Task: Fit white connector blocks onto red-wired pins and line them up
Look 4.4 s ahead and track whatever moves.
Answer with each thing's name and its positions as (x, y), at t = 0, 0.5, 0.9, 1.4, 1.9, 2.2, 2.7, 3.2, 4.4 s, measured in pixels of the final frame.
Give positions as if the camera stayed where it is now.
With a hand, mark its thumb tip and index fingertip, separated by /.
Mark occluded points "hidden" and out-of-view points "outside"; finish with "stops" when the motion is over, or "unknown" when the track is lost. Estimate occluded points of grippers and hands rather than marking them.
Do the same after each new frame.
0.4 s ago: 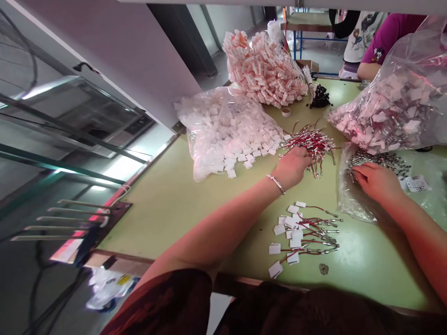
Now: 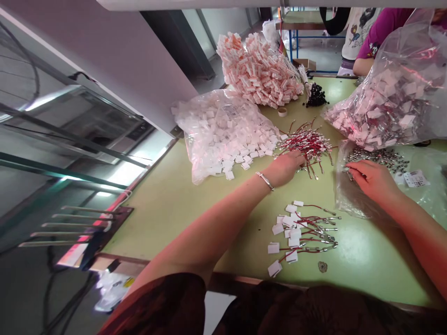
red wire with metal pins: hidden (307, 174) (290, 153) (310, 177) (311, 182) (314, 193) (311, 194) stops
small metal sleeve: (347, 167) (327, 177) (326, 176) (324, 177) (321, 181) (322, 194) (321, 193) (326, 195) (326, 195)
left hand: (299, 165)/(303, 169) (306, 171)/(311, 173) (293, 147)/(298, 148) (315, 178)/(319, 184) (317, 182)/(318, 190) (315, 194)/(318, 198) (306, 170)/(312, 173) (314, 172)/(308, 173) (317, 176)/(316, 185)
right hand: (352, 170)/(344, 165) (331, 180)/(326, 179) (329, 181)/(325, 179) (328, 181)/(323, 180) (326, 182)/(321, 184) (326, 194)/(325, 201) (326, 191)/(325, 194) unknown

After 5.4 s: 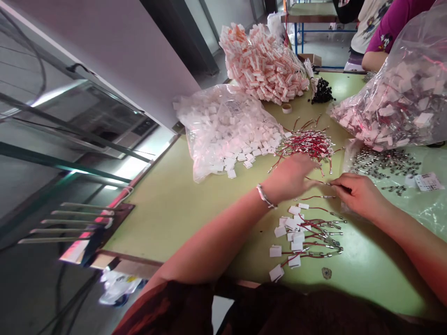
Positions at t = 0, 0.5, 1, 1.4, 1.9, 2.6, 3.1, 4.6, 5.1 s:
red wire with metal pins: (318, 181) (315, 194) (315, 194) (315, 194) hidden hidden hidden hidden hidden
red wire with metal pins: hidden hidden (297, 158) (310, 166) (324, 180) (311, 192) hidden hidden hidden
red wire with metal pins: hidden hidden hidden hidden hidden (299, 157) (332, 175) (335, 175) (301, 165)
left hand: (316, 178)/(314, 174) (281, 159)/(282, 164) (302, 158)/(299, 165) (319, 169)/(318, 170) (324, 181)/(326, 185) (305, 148)/(309, 163) (342, 180)/(341, 192) (337, 173)/(333, 183) (311, 155)/(308, 166)
right hand: (333, 188)/(326, 190) (363, 167)/(357, 169) (357, 176)/(362, 178) (353, 172)/(351, 172) (336, 184)/(330, 189) (330, 192)/(326, 195) (329, 185)/(336, 198) (325, 192)/(330, 203) (367, 184)/(372, 186)

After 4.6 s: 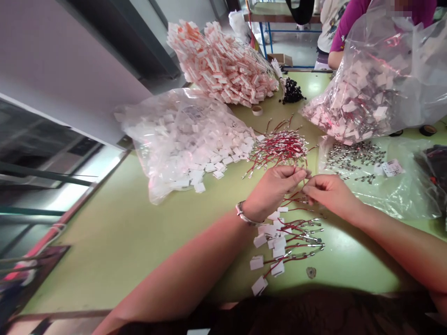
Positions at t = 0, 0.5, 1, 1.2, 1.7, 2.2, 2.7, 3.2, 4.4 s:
red wire with metal pins: (307, 174) (273, 168) (299, 179) (300, 180) (302, 194) (295, 196) hidden hidden hidden
red wire with metal pins: hidden hidden hidden hidden hidden hidden (284, 166) (302, 182) (294, 199)
left hand: (307, 172)/(306, 182) (282, 156)/(280, 168) (303, 178)/(306, 188) (304, 180)/(306, 191) (300, 193)/(303, 199) (294, 196)/(287, 201) (286, 166)/(287, 176) (301, 182)/(299, 194) (290, 167)/(287, 169)
right hand: (299, 192)/(306, 202) (342, 177)/(347, 178) (320, 173)/(314, 174) (311, 182)/(304, 185) (310, 195)/(308, 201) (323, 177)/(322, 184) (339, 167)/(339, 171) (311, 183)/(306, 188) (333, 166)/(336, 170)

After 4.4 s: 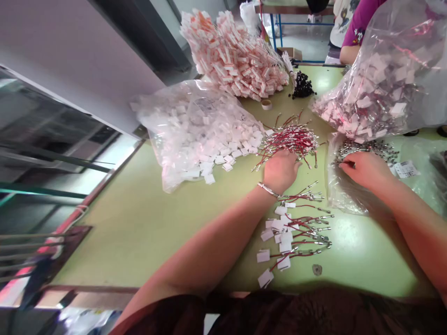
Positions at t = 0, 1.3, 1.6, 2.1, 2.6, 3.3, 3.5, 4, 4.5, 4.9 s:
red wire with metal pins: hidden hidden hidden (302, 116) (314, 166) (310, 172) (314, 173) (313, 190) hidden hidden
left hand: (299, 163)/(295, 165) (281, 169)/(289, 175) (319, 154)/(317, 155) (304, 114)/(304, 115) (310, 162)/(313, 159) (312, 171)/(316, 176) (313, 175)/(316, 181) (316, 191)/(315, 193) (319, 166)/(319, 171) (291, 140)/(291, 139)
right hand: (343, 164)/(346, 169) (349, 163)/(347, 165) (349, 170)/(349, 170) (344, 166)/(345, 170) (322, 175)/(319, 178) (329, 172)/(325, 173) (325, 177)/(318, 180) (322, 193)/(320, 199) (346, 168)/(345, 169) (343, 164)/(340, 164)

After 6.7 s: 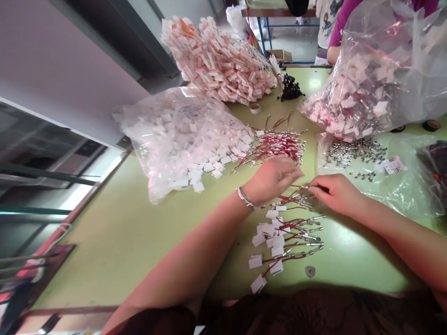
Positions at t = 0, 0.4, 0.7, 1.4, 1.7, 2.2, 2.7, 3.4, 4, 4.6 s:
bunch of wired white connectors: (281, 248) (281, 248) (281, 248) (281, 248) (281, 248) (281, 248) (283, 253) (284, 258) stops
red wire with metal pins: hidden hidden (289, 155) (283, 158) (306, 171) (304, 181) (297, 180) (286, 177) (280, 189) (274, 196)
white connector block: hidden hidden hidden hidden hidden hidden hidden hidden (219, 175) (266, 193)
left hand: (303, 176)/(303, 181) (299, 168)/(300, 173) (290, 150)/(292, 149) (285, 146)/(291, 150) (309, 172)/(310, 179) (307, 180)/(305, 184) (294, 227)/(288, 223) (212, 167)/(211, 172) (224, 176)/(229, 173) (264, 190)/(270, 188)
right hand: (310, 190)/(310, 196) (337, 158)/(332, 158) (328, 164)/(327, 166) (323, 165)/(317, 164) (319, 170)/(312, 170) (312, 180)/(314, 189) (316, 178)/(313, 179) (301, 176)/(303, 178) (290, 190)/(295, 198) (283, 199)/(291, 208)

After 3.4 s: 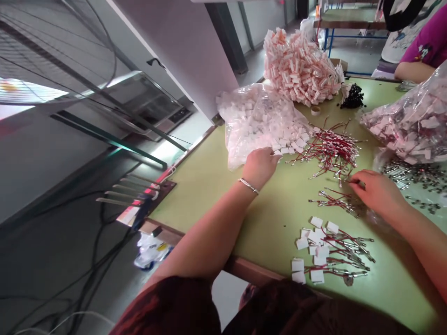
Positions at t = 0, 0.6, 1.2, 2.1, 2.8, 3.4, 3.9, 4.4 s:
red wire with metal pins: (339, 181) (339, 190) (333, 194) (339, 283) stops
white connector block: hidden (283, 162) (320, 189) (316, 275) stops
white connector block: hidden hidden hidden hidden (308, 177) (322, 196) (324, 204) (321, 232)
red wire with metal pins: hidden hidden hidden (337, 193) (336, 186) (331, 197) (333, 203) (342, 244)
left hand: (276, 154)/(273, 158) (287, 164)/(290, 162) (321, 186)/(325, 186) (329, 226)/(321, 228) (311, 181)/(311, 174) (326, 203)/(324, 194) (326, 211)/(328, 206) (332, 243)/(332, 236)
right hand: (351, 184)/(352, 187) (345, 194)/(346, 203) (338, 200)/(343, 211) (342, 194)/(342, 201) (342, 190)/(338, 192) (337, 197)/(335, 201) (337, 208)/(335, 213) (339, 203)/(337, 202)

